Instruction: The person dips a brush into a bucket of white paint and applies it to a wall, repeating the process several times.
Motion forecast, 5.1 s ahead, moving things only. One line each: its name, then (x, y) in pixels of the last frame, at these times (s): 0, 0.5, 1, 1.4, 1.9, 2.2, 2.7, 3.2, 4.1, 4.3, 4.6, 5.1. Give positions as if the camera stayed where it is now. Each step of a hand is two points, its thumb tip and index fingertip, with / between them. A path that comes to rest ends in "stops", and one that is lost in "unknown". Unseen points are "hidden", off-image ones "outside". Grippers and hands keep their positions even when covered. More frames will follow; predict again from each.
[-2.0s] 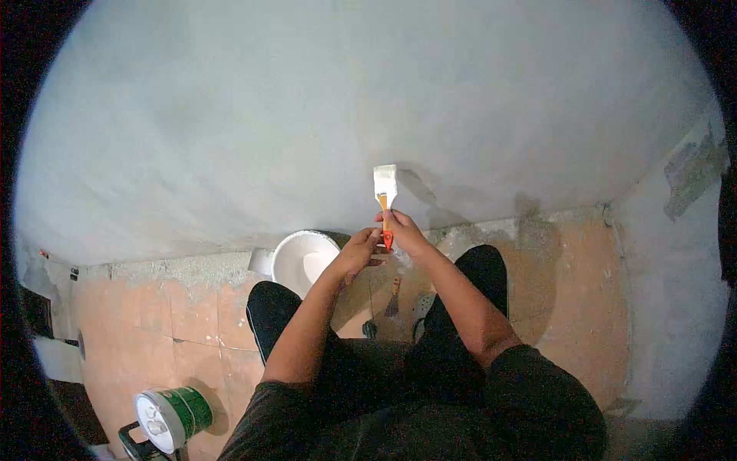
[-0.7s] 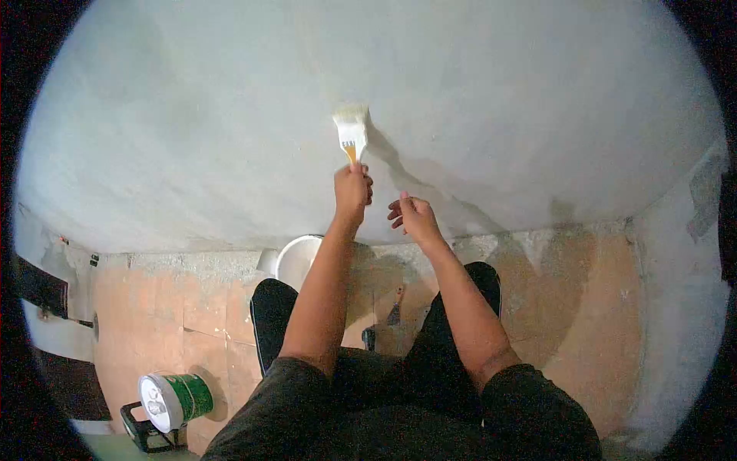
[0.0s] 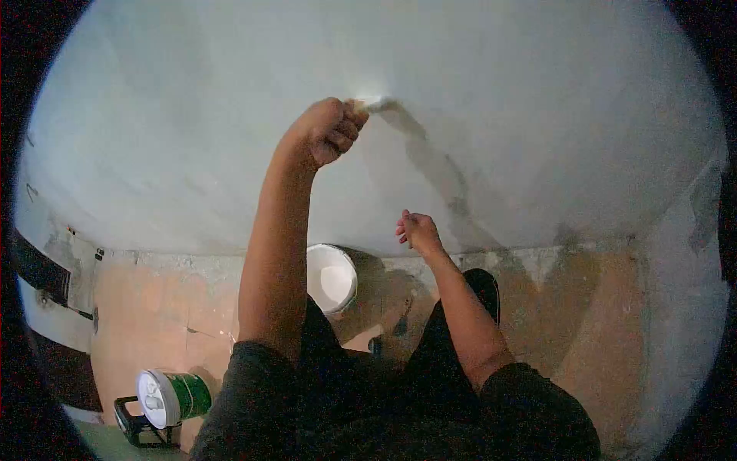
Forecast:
paintbrush with yellow and orange handle: (362, 107) (361, 128) (377, 194) (351, 106) (374, 194) (384, 220) (397, 183) (402, 191) (397, 136) (390, 97) (395, 97) (402, 157)
left hand: (353, 103)/(362, 115) (362, 136)/(372, 156) (378, 197)/(385, 212) (350, 117)/(363, 135) (380, 204)/(382, 211) (387, 223)/(390, 235) (392, 179)/(399, 196) (407, 196)/(410, 207) (397, 140)/(405, 149) (387, 103)/(398, 116) (393, 110)/(401, 123) (407, 166)/(412, 176)
right hand: (403, 210)/(399, 226) (399, 210)/(395, 226) (399, 214)/(396, 227) (398, 212)/(397, 227) (416, 197)/(412, 211) (427, 193)/(423, 206) (447, 203)/(443, 215) (446, 201)/(441, 211) (436, 170)/(432, 183) (434, 172)/(431, 185) stops

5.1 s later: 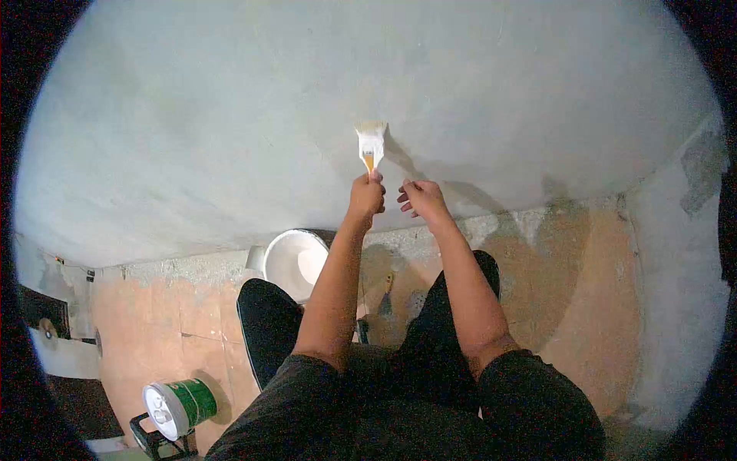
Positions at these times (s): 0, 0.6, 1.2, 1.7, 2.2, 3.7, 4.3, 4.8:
paintbrush with yellow and orange handle: (370, 159) (357, 155) (319, 136) (338, 175) (346, 123) (370, 160) (346, 216) (342, 224)
left hand: (376, 170)/(383, 182) (355, 155)/(361, 170) (321, 147)/(337, 164) (339, 177)/(345, 196) (347, 136)/(362, 154) (370, 173)/(378, 187) (351, 228)/(361, 238) (350, 240)/(356, 250)
right hand: (405, 181)/(402, 193) (408, 185)/(404, 198) (396, 190)/(394, 201) (394, 195)/(392, 206) (397, 189)/(394, 201) (412, 190)/(408, 201) (361, 238)/(372, 247) (361, 247)/(361, 254)

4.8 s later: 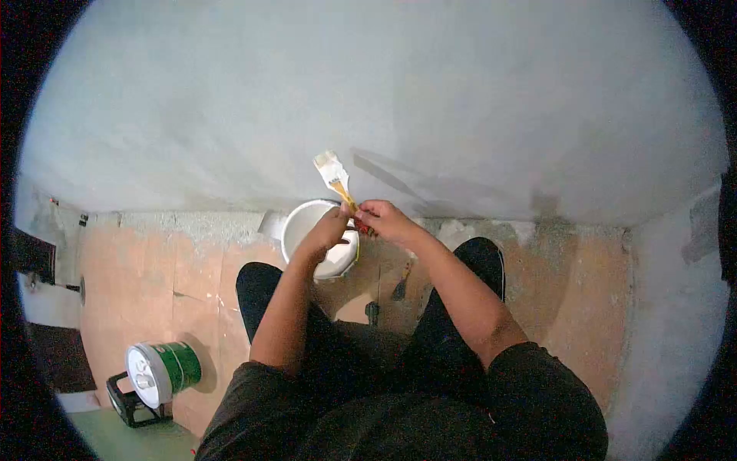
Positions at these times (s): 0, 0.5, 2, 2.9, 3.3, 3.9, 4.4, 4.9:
paintbrush with yellow and orange handle: (340, 188) (356, 217) hidden (342, 230) (348, 239) stops
left hand: (346, 205)/(351, 218) (308, 209)/(298, 208) (277, 202)/(273, 203) (286, 205)/(280, 200) unknown
right hand: (356, 214)/(356, 222) (371, 216)/(376, 215) (336, 235)/(340, 234) (348, 238)/(350, 242) (364, 255)/(365, 252) (366, 252)/(370, 250) (371, 252)/(377, 250) (367, 253)/(371, 250)

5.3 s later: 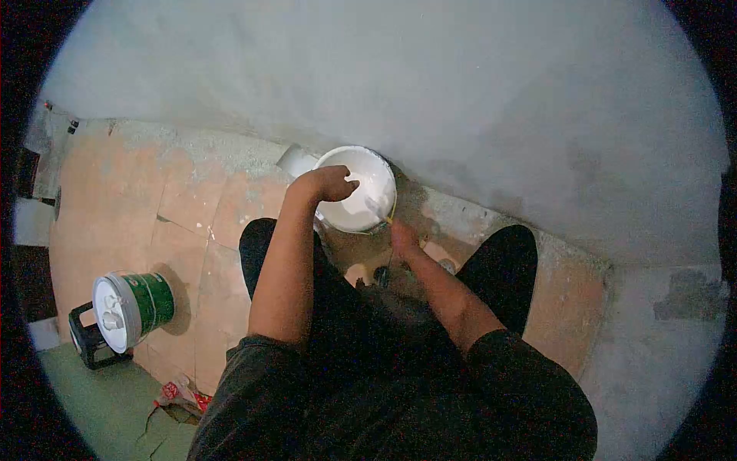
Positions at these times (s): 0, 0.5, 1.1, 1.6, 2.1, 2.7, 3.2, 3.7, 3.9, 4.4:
paintbrush with yellow and orange handle: (381, 213) (382, 200) (471, 194) (525, 229) (506, 198) (531, 134) (553, 115) (550, 103) (496, 153) hidden
left hand: (356, 184)/(343, 176) (350, 191)/(336, 202) (399, 227)/(384, 228) (409, 276)/(399, 261) (463, 173)/(464, 168) (483, 181)/(495, 165) (479, 162)/(496, 146) (491, 170)/(507, 153) (491, 173)/(511, 159) (496, 181)/(517, 165)
right hand: (390, 229)/(396, 229) (388, 215)/(379, 216) (468, 222)/(461, 218) (502, 259)/(510, 249) (502, 215)/(494, 219) (530, 150)/(510, 157) (557, 121)/(538, 136) (546, 114)/(526, 132) (497, 159)/(481, 175) unknown

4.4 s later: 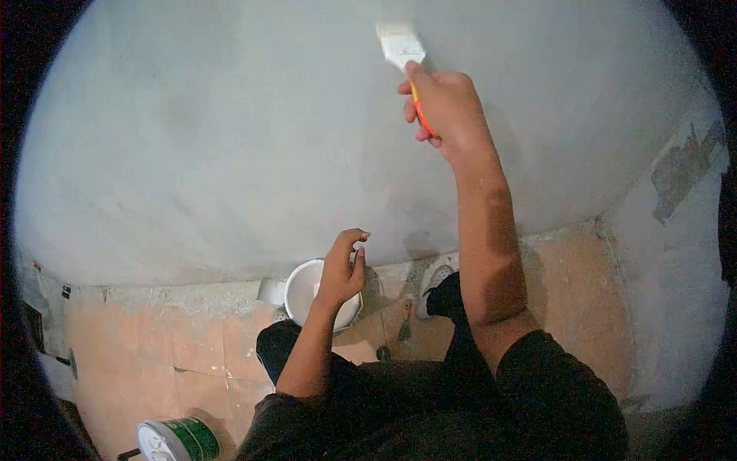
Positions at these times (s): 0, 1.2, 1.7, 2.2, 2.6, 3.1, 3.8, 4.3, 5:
paintbrush with yellow and orange handle: (408, 62) (392, 129) (383, 235) (377, 121) (377, 212) (380, 177) (380, 215) (378, 66) (386, 207)
left hand: (360, 251)/(365, 235) (354, 243)/(358, 227) (352, 241)/(356, 225) (353, 241)/(358, 226) (353, 244)/(357, 227) (357, 246)/(362, 230) (361, 243)/(366, 227) (362, 230)/(369, 217) (359, 233)/(365, 218)
right hand: (411, 67)/(406, 96) (391, 142)/(386, 166) (377, 242)/(376, 253) (383, 127)/(380, 156) (372, 216)/(371, 234) (383, 164)/(380, 176) (378, 219)/(373, 241) (384, 70)/(377, 92) (381, 212)/(380, 237)

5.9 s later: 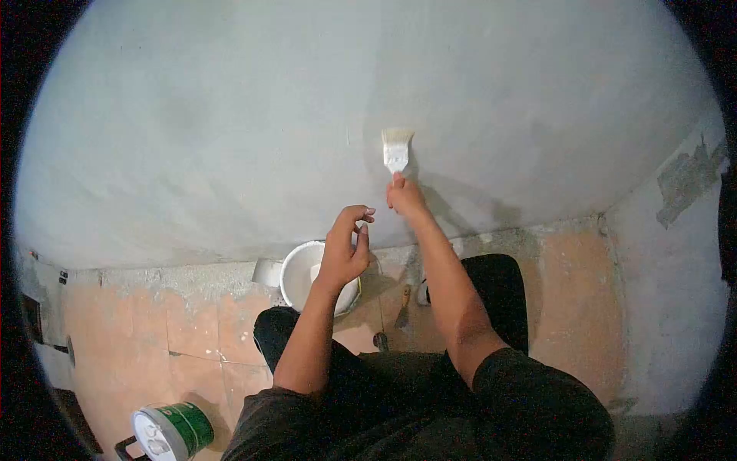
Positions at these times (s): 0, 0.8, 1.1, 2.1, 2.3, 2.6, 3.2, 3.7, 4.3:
paintbrush with yellow and orange handle: (396, 163) (398, 151) (408, 93) (398, 162) (408, 113) (397, 169) (394, 238) (444, 154) (410, 186)
left hand: (363, 227)/(370, 210) (364, 234)/(371, 217) (359, 232)/(366, 215) (357, 229)/(364, 212) (356, 227)/(363, 211) (357, 226)/(364, 210) (367, 220)/(375, 207) (380, 235)/(390, 222) (399, 216)/(407, 205)
right hand: (393, 174)/(389, 195) (410, 134)/(398, 159) (412, 110)/(400, 145) (407, 148)/(396, 174) (420, 116)/(410, 153) (396, 177)/(392, 195) (396, 237)/(391, 252) (452, 165)/(439, 194) (410, 195)/(406, 203)

